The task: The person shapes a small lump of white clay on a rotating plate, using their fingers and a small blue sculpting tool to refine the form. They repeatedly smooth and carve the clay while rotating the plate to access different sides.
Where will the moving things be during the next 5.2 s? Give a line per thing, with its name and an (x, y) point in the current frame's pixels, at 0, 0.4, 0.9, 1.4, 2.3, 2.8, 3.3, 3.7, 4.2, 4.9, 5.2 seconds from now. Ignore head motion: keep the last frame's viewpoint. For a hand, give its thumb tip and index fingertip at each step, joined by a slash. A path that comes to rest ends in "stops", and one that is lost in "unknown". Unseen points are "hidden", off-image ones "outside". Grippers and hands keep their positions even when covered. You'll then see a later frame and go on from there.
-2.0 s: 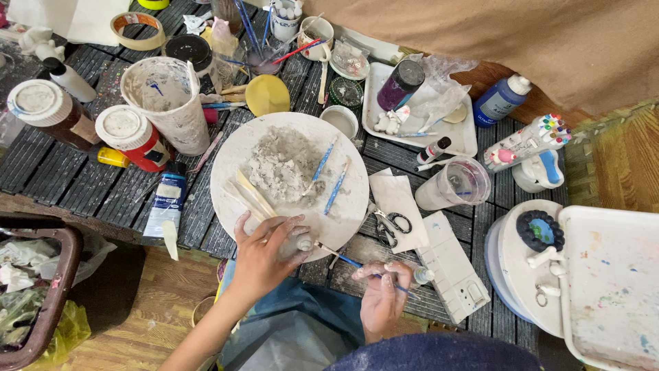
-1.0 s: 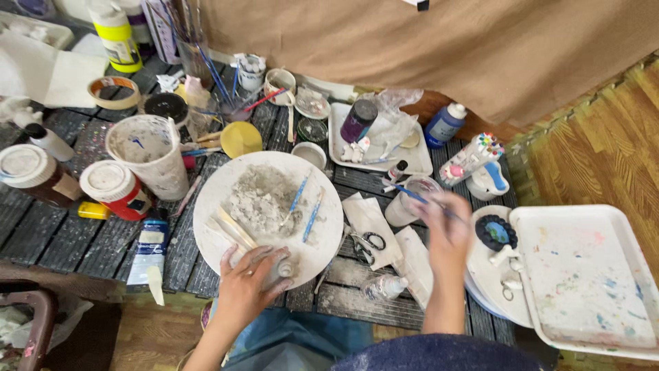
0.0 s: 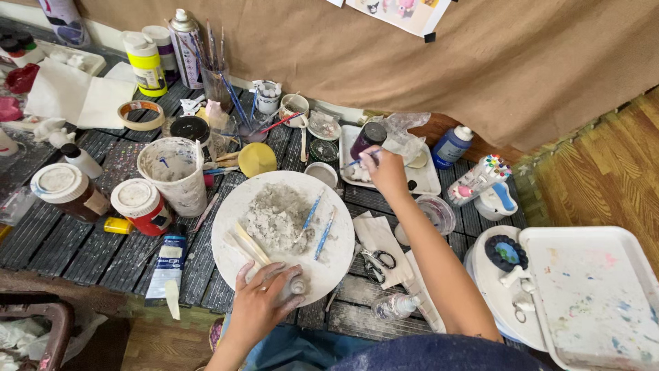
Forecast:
blue-handled paintbrush: (360, 160) (364, 169) (384, 228) (352, 308) (353, 302) (347, 305) (356, 304) (356, 303) (353, 310) (352, 323) (358, 321)
right hand: (361, 156)/(362, 157) (366, 165)/(365, 166) (396, 236)/(386, 233) (368, 317)/(369, 309) (365, 310)/(364, 302) (359, 311)/(361, 303) (369, 309)/(369, 300) (370, 306)/(370, 298) (370, 314)/(369, 306) (357, 329)/(360, 320) (365, 327)/(368, 318)

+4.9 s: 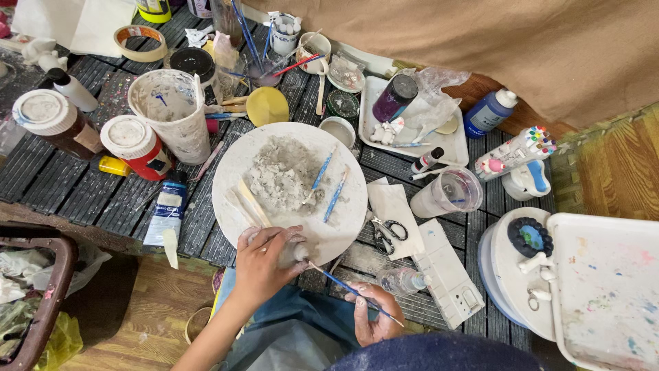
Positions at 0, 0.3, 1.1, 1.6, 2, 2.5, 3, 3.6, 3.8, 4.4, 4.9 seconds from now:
blue-handled paintbrush: (355, 293) (363, 291) (344, 300) (351, 296) (352, 295) (347, 252) (311, 234) (310, 240) (310, 239) (314, 243) (342, 263)
small clay figure: (295, 251) (294, 252) (290, 250) (282, 250) (283, 250) (294, 250) (286, 250) stops
left hand: (305, 265)/(296, 229) (308, 263)/(295, 228) (293, 268)/(293, 225) (287, 266)/(290, 226) (294, 261)/(289, 228) (291, 276)/(274, 248) (271, 275)/(265, 248) (288, 286)/(277, 254) (286, 287)/(261, 246) (267, 283)/(242, 250) (280, 273)/(263, 239)
right hand: (361, 299)/(364, 291) (369, 298)/(374, 290) (353, 308)/(356, 305) (359, 304)/(362, 296) (361, 303)/(362, 295) (338, 285)/(335, 279) (285, 261)/(302, 252) (285, 263)/(299, 255) (284, 262)/(299, 254) (286, 264)/(303, 253) (364, 293)/(352, 276)

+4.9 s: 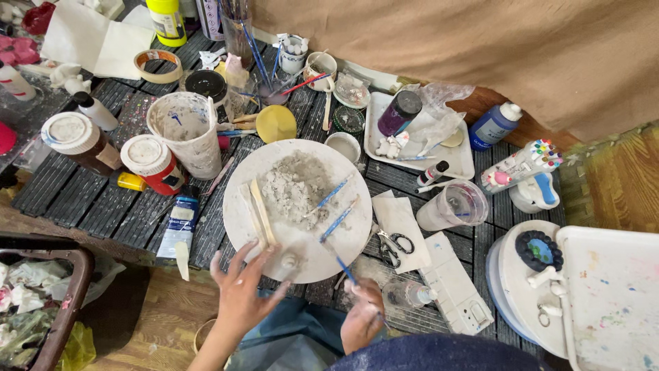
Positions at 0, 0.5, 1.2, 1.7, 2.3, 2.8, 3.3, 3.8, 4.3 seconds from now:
blue-handled paintbrush: (348, 273) (346, 284) (354, 289) (374, 291) (363, 283) (365, 283) (371, 264) (366, 272) (331, 251)
left hand: (287, 282)/(271, 249) (296, 278)/(278, 241) (299, 276)/(285, 246) (298, 278)/(282, 245) (295, 280)/(281, 245) (305, 271)/(279, 233) (295, 280)/(283, 251) (310, 278)/(285, 248) (308, 286)/(289, 251)
right hand: (369, 303)/(358, 287) (371, 299)/(361, 289) (370, 292)/(361, 285) (397, 302)/(389, 293) (378, 300)/(372, 290) (376, 300)/(372, 290) (391, 289)/(377, 274) (369, 294)/(357, 285) (306, 273)/(325, 277)

